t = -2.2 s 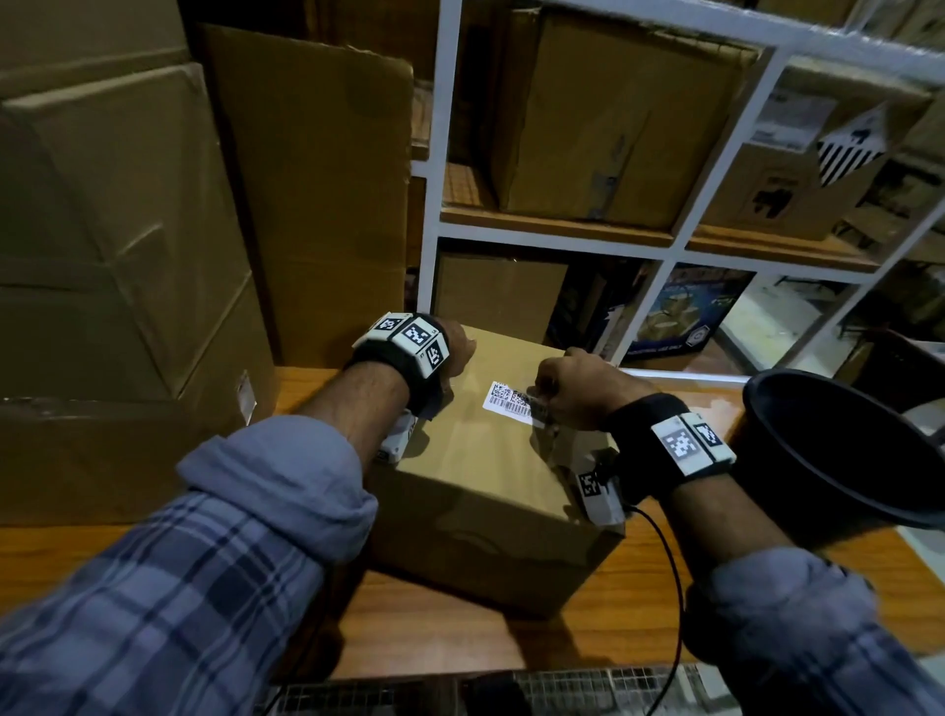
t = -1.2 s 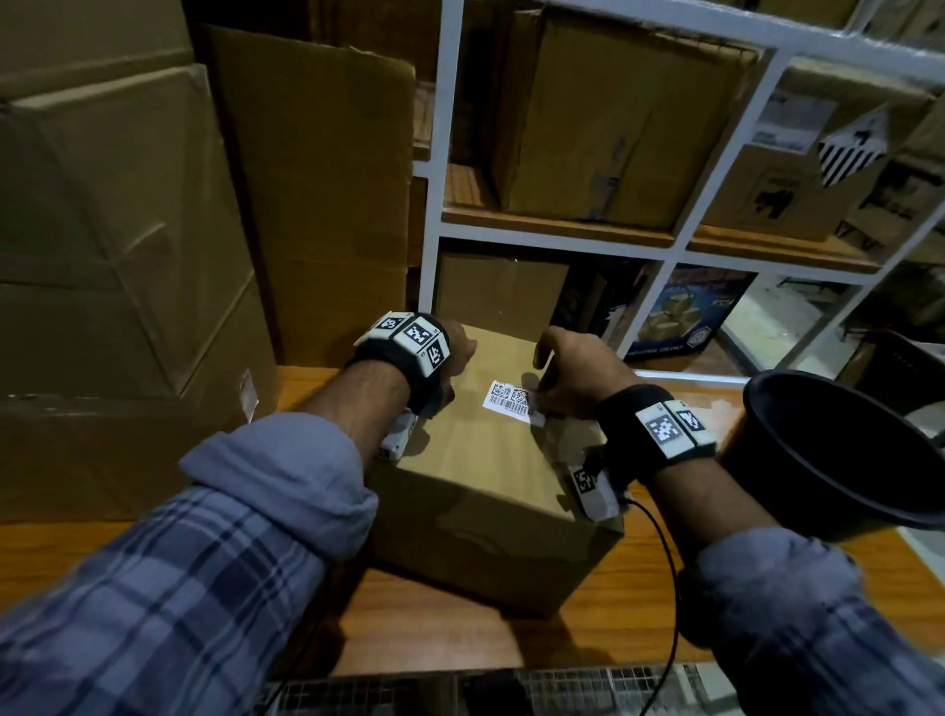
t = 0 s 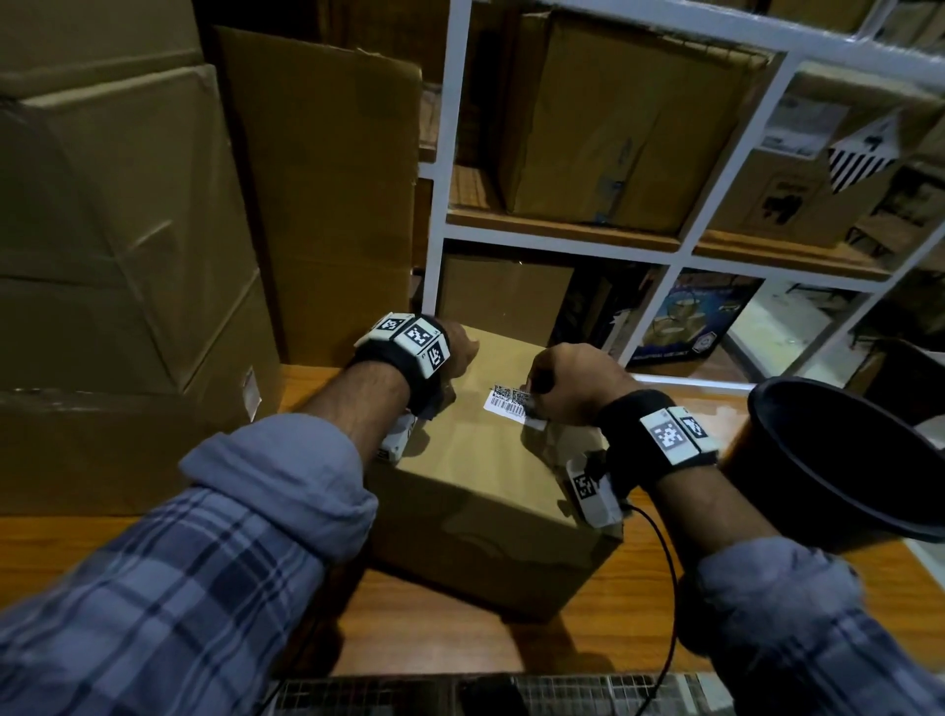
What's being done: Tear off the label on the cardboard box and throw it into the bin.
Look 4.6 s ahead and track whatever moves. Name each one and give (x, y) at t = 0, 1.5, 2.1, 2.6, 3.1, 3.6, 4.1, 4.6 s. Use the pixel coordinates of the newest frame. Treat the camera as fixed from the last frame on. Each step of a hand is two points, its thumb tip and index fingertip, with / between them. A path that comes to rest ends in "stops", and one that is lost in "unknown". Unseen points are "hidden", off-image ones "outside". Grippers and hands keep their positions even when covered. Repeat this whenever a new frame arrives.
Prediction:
white barcode label: (511, 404) (512, 405) (511, 403) (509, 402) (510, 406) (512, 403) (515, 402) (538, 400)
right hand: (524, 401)/(530, 395) (534, 398)/(531, 390) (534, 403)/(537, 396) (514, 387)/(511, 366) (493, 377)/(489, 374) (504, 373)/(502, 378) (514, 375)/(507, 376) (547, 360)/(540, 366)

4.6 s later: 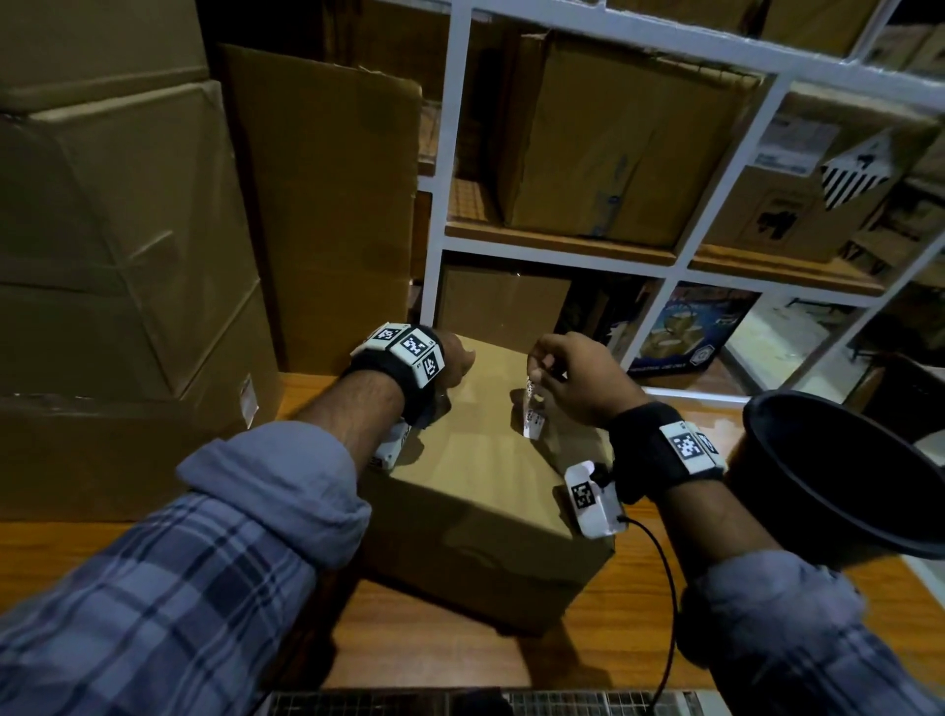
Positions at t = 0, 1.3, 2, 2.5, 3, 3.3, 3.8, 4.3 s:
white barcode label: (532, 410) (630, 368) (836, 462) (829, 481) (831, 490) (832, 495) (822, 491) hidden
left hand: (440, 370)/(462, 349) (453, 395)/(461, 366) (641, 450)/(631, 421) (625, 433)/(619, 420) (619, 437)/(613, 417) (624, 430)/(617, 410) (622, 429)/(615, 411) (629, 418)/(622, 411)
right hand: (541, 371)/(534, 377) (675, 358)/(681, 351) (886, 454)/(886, 457) (854, 480)/(879, 489) (841, 479)/(869, 496) (840, 478)/(876, 498) (860, 478)/(855, 476) (849, 487)/(857, 487)

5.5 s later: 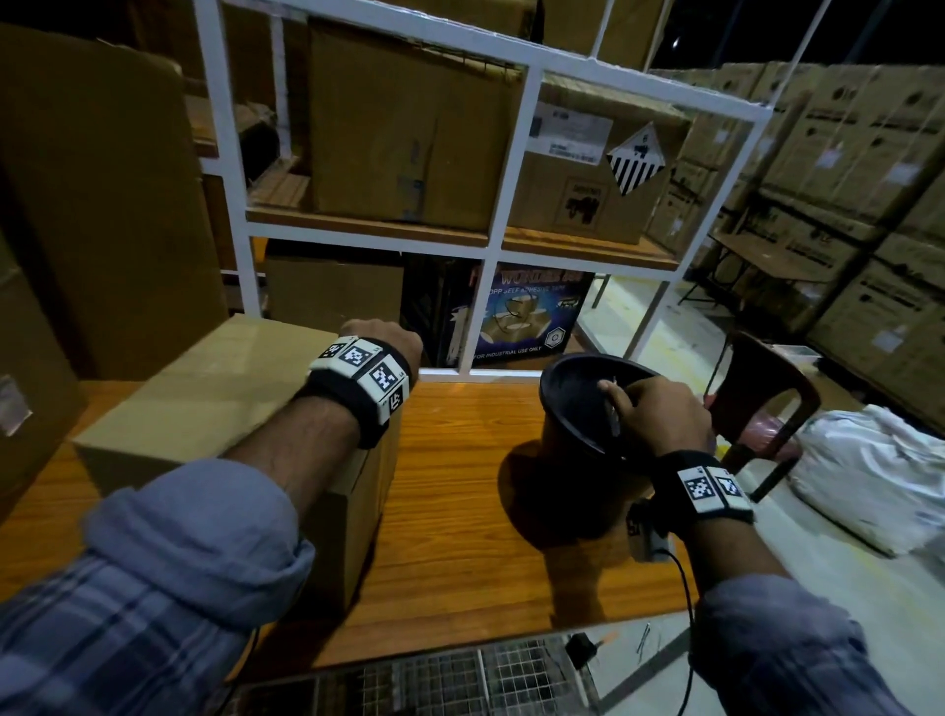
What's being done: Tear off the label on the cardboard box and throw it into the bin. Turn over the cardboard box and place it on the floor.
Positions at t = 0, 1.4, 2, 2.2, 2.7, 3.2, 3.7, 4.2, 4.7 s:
taped brown cardboard box: (251, 440) (251, 440) (251, 440) (251, 440) (281, 456) (280, 448) (182, 450) (169, 451) (181, 433)
left hand: (396, 377)/(390, 363) (395, 380)/(389, 361) (397, 383)/(388, 365) (394, 386)/(386, 364) (329, 424)/(344, 370) (229, 437)/(233, 386) (129, 402)/(146, 365) (12, 385)/(27, 347) (0, 377)/outside
right hand: (604, 381)/(629, 419) (617, 403)/(632, 390) (634, 388)/(621, 374) (607, 382)/(595, 373) (465, 389)/(465, 390) (323, 424)/(366, 414) (271, 405)/(266, 361) (201, 423)/(312, 356) (230, 408)/(287, 339)

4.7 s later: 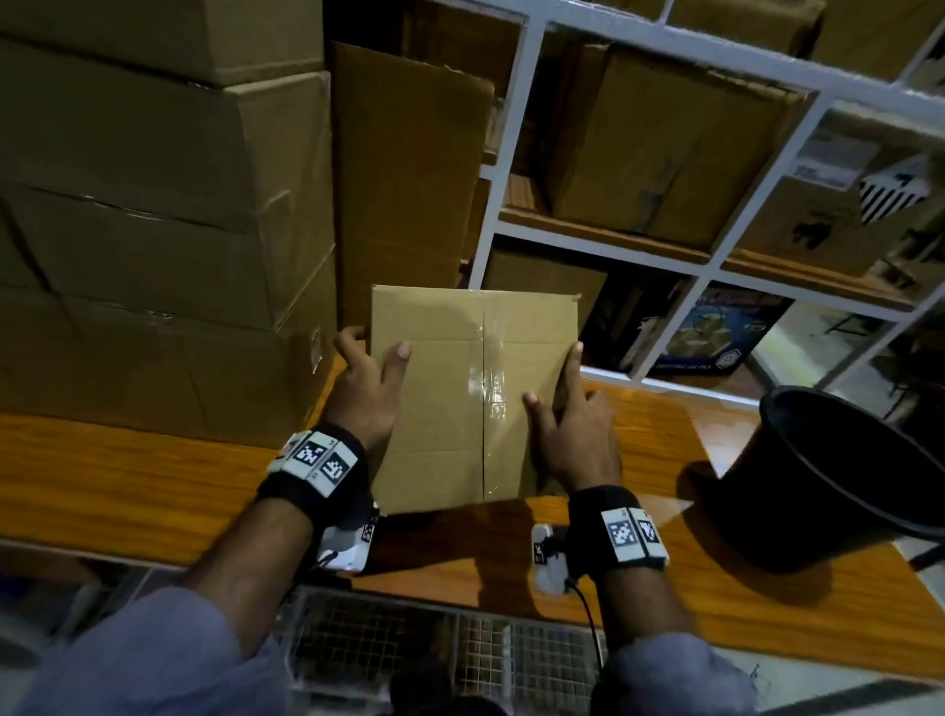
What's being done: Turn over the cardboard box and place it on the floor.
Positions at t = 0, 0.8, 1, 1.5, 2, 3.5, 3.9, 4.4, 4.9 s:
taped brown cardboard box: (472, 402) (486, 413) (486, 410) (495, 414) (524, 461) outside outside outside outside
left hand: (405, 343)/(363, 326) (441, 347)/(424, 318) (438, 348)/(424, 318) (444, 357)/(434, 322) (454, 431)/(443, 367) outside outside outside outside
right hand: (529, 391)/(585, 341) (553, 367)/(578, 348) (553, 367)/(577, 349) (569, 393)/(603, 373) (617, 485)/(673, 438) outside outside outside outside

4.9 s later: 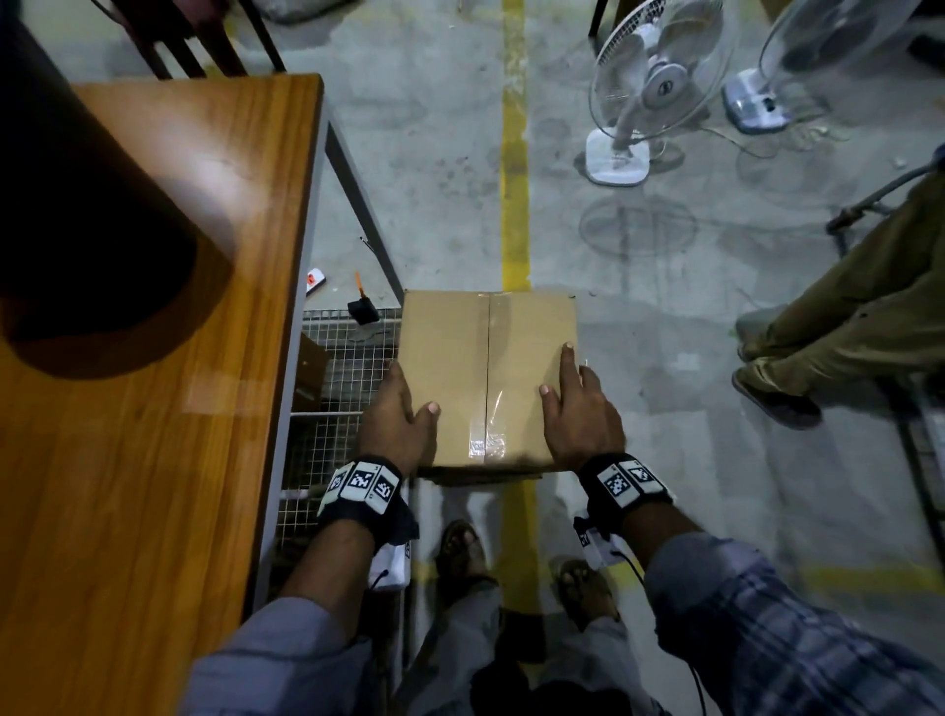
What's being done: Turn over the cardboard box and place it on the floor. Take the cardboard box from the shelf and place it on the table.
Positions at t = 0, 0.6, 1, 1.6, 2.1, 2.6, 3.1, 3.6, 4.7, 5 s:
taped brown cardboard box: (487, 381) (446, 429) stops
left hand: (430, 401)/(410, 364) (263, 393)/(277, 363) unknown
right hand: (547, 383)/(572, 344) (528, 353)/(524, 325) (218, 711)/(185, 639) unknown

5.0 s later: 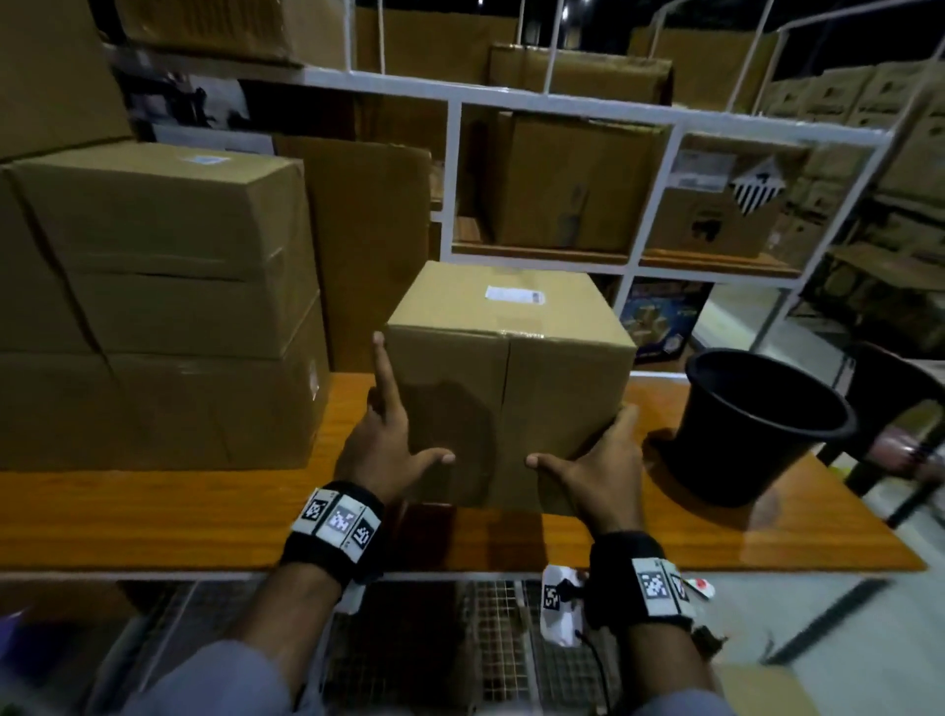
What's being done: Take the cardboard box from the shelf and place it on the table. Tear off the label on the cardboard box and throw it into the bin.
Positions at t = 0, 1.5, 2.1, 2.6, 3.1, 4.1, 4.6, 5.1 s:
taped brown cardboard box: (509, 387) (455, 419) (449, 421) stops
white shipping label with small barcode: (515, 295) (469, 378) (448, 374) stops
left hand: (459, 446)/(380, 342) (427, 383)/(417, 363) (410, 356)/(384, 352) (402, 347)/(402, 335) (403, 354)/(401, 335) stops
right hand: (528, 460)/(595, 409) (477, 396)/(514, 373) (456, 397)/(495, 404) (481, 369)/(489, 362) (454, 361)/(447, 363) (446, 357)/(447, 354) stops

